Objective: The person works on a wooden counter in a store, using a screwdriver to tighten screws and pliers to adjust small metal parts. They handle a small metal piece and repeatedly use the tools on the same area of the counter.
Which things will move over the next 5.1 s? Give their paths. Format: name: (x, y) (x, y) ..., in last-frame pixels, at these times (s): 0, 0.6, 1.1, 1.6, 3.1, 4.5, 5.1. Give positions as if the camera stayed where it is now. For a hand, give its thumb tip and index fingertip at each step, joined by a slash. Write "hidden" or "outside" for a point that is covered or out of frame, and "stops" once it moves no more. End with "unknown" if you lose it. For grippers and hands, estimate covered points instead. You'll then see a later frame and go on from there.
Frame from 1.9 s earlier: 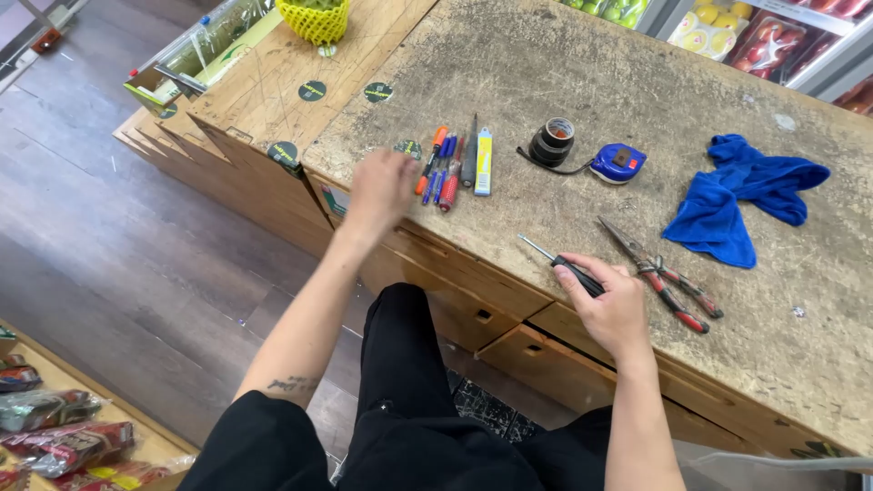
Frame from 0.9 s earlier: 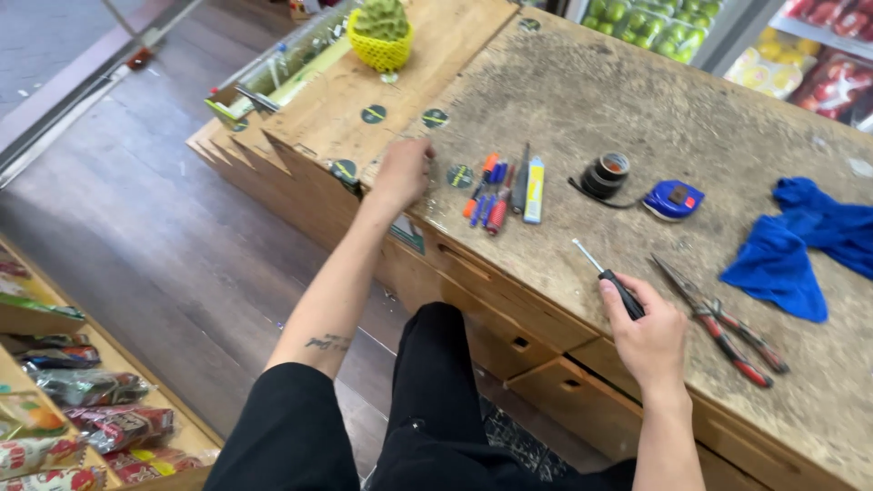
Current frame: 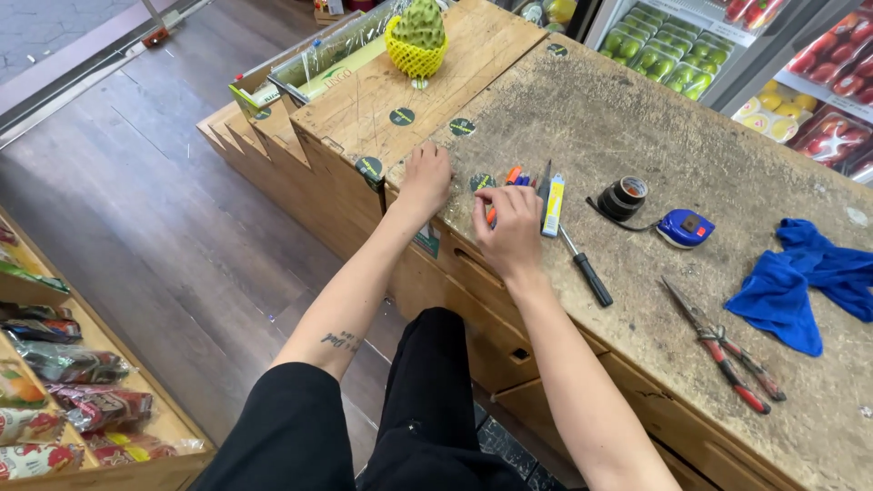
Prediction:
strip of clear tape: (450, 191) (450, 189) (449, 188) (449, 193) (451, 235) (458, 255) (467, 304)
left hand: (454, 176)/(442, 166) (454, 179)/(443, 172) (451, 176)/(449, 178) (451, 185)/(459, 183) (451, 234)/(456, 238) (458, 281)/(457, 285) (469, 337)/(464, 352)
right hand: (480, 201)/(477, 196) (489, 211)/(492, 208) stops

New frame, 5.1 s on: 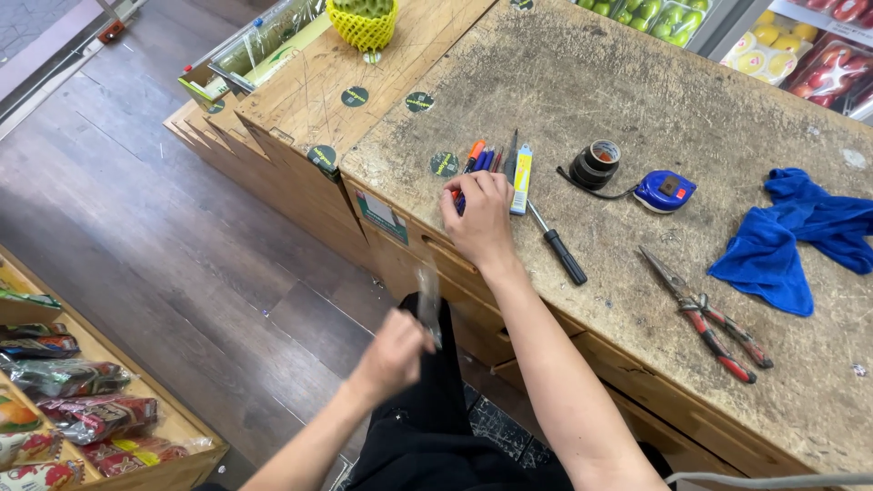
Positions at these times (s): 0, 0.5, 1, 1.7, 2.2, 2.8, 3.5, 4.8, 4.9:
strip of clear tape: (428, 297) (421, 279) (611, 295) (700, 248) (687, 240) (683, 233) (672, 220) (663, 231) (660, 232)
left hand: (429, 335)/(426, 349) (410, 262)/(418, 260) (609, 287)/(589, 235) (643, 236)/(663, 239) (651, 236)/(670, 246) (647, 228)/(668, 229) (656, 215)/(660, 213) (638, 222)/(643, 231) (635, 221)/(641, 234)
right hand: (446, 195)/(448, 194) (418, 295)/(420, 261) (634, 315)/(631, 298) (724, 252)/(755, 238) (695, 247)/(723, 233) (698, 237)/(705, 231) (683, 239)/(703, 237) (674, 241)/(697, 237) (674, 240)/(697, 237)

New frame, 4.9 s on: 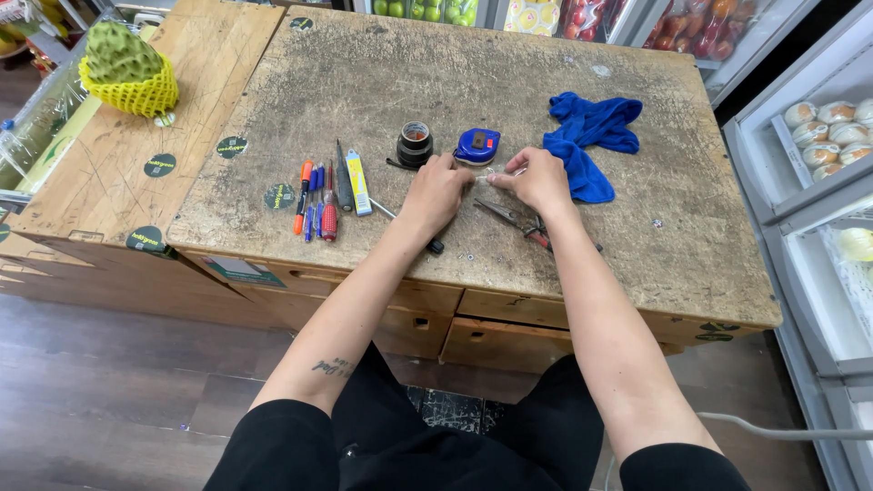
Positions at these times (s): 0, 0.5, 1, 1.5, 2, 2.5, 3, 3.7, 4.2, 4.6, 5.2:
strip of clear tape: (482, 177) (485, 175) (497, 147) (495, 148) (493, 155) (486, 161) (488, 153) (489, 161) (491, 179) (498, 197) (478, 202)
left hand: (460, 177)/(470, 185) (462, 174)/(470, 178) (458, 153)/(471, 150) (480, 154)/(479, 144) (486, 163)/(489, 151) (488, 166)/(477, 152) (485, 161)/(482, 146) (491, 168)/(482, 151) (484, 178)/(486, 166) (493, 196)/(497, 184) (476, 205)/(477, 190)
right hand: (494, 180)/(509, 170) (500, 173)/(513, 164) (518, 138)/(530, 131) (516, 141)/(535, 149) (490, 161)/(510, 171) (493, 159)/(513, 172) (492, 151)/(503, 153) (498, 163)/(500, 160) (498, 173)/(494, 162) (501, 176)/(496, 177) (477, 208)/(486, 178)

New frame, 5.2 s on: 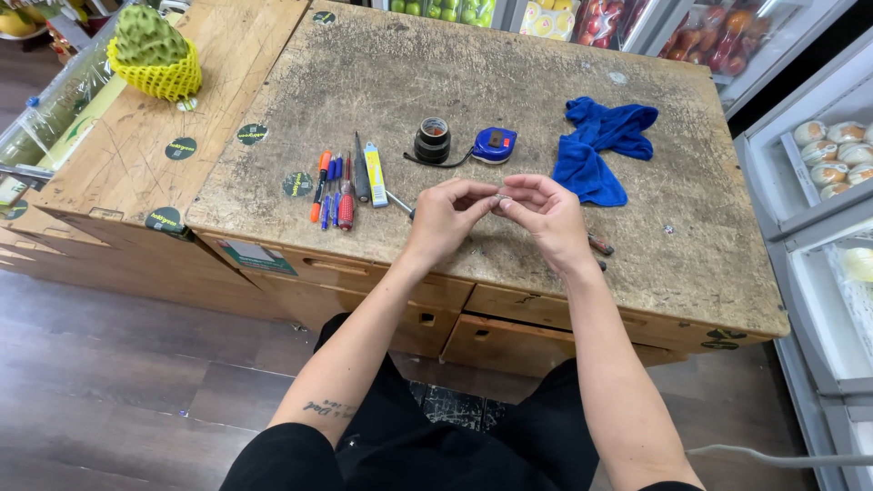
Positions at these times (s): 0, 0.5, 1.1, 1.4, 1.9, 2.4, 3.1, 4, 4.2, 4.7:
black-handled screwdriver: (411, 213) (411, 213) (411, 213) (411, 213) (411, 213) (411, 213) (411, 213) (403, 205) (355, 192) (325, 200)
strip of clear tape: (498, 199) (492, 215) (485, 193) (486, 190) (474, 198) (461, 203) (347, 144) (302, 165) stops
left hand: (495, 201)/(497, 187) (486, 216)/(489, 205) (488, 196)/(477, 177) (492, 192)/(479, 170) (464, 206)/(462, 190) (450, 210)/(442, 184) (347, 150)/(344, 144) (261, 142)/(266, 141) (260, 140)/(277, 154) (318, 181)/(317, 173)
right hand: (496, 205)/(506, 176) (487, 221)/(494, 199) (492, 213)/(494, 203) (485, 214)/(491, 196) (474, 195)/(473, 186) (466, 205)/(463, 196) (449, 226)/(450, 213) (416, 207)/(419, 208) (363, 204)/(373, 208) (333, 224)/(344, 222)

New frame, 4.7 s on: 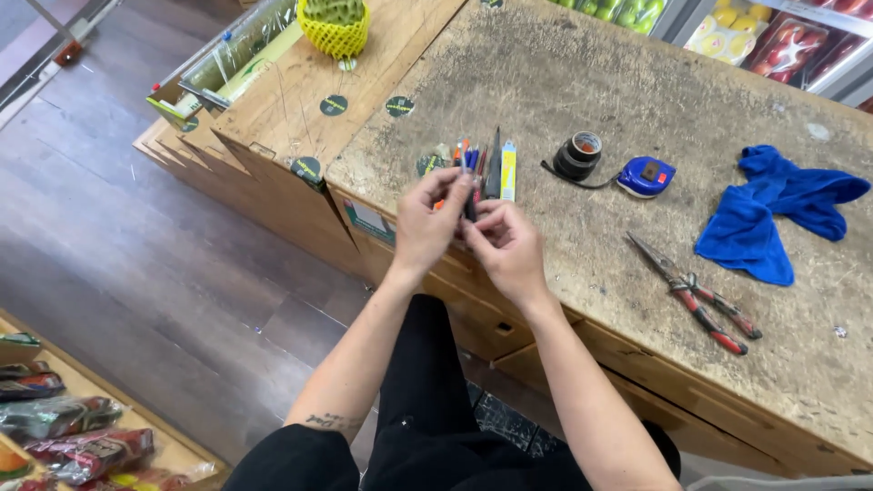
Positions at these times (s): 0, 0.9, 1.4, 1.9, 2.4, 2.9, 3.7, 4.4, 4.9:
black-handled screwdriver: (469, 198) (372, 210) (380, 202) (377, 201) (355, 180) (380, 173) (390, 173) stops
left hand: (471, 179)/(470, 169) (389, 207)/(389, 201) (389, 203)/(389, 205) (388, 203)/(386, 197) (378, 180)/(361, 172) (386, 184)/(387, 176) (391, 182)/(385, 175) (385, 185)/(386, 176) (385, 179)/(379, 174)
right hand: (468, 223)/(479, 224) (484, 228)/(483, 224) stops

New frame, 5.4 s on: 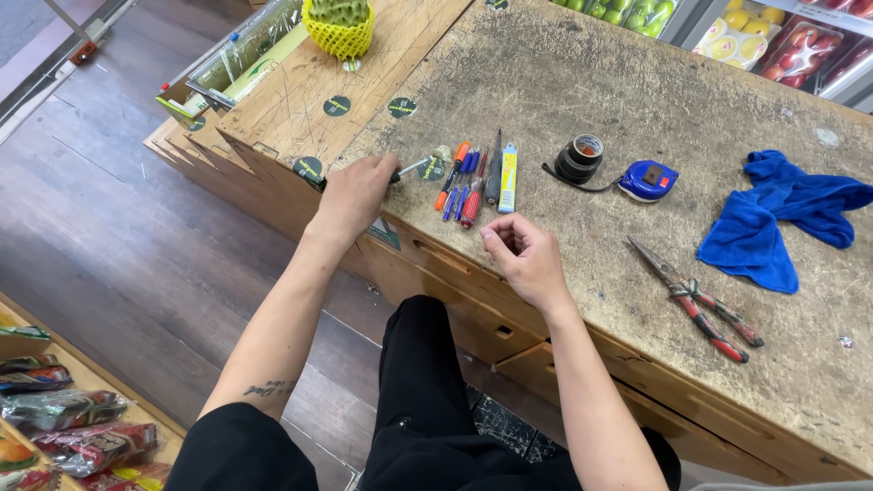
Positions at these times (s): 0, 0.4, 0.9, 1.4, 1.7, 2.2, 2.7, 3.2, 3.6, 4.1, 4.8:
black-handled screwdriver: (394, 176) (397, 180) (400, 178) (392, 181) (372, 163) (389, 178) (382, 176) (388, 177) (382, 177) (390, 186) (377, 167)
left hand: (373, 189)/(386, 176) (389, 177)/(393, 176) (387, 189)/(387, 177) (388, 199)/(383, 179) (376, 174)/(379, 163) (382, 195)/(386, 179) (389, 191)/(380, 179) (380, 192)/(381, 181) (379, 188)/(377, 182) (383, 197)/(377, 181) (383, 184)/(375, 179)

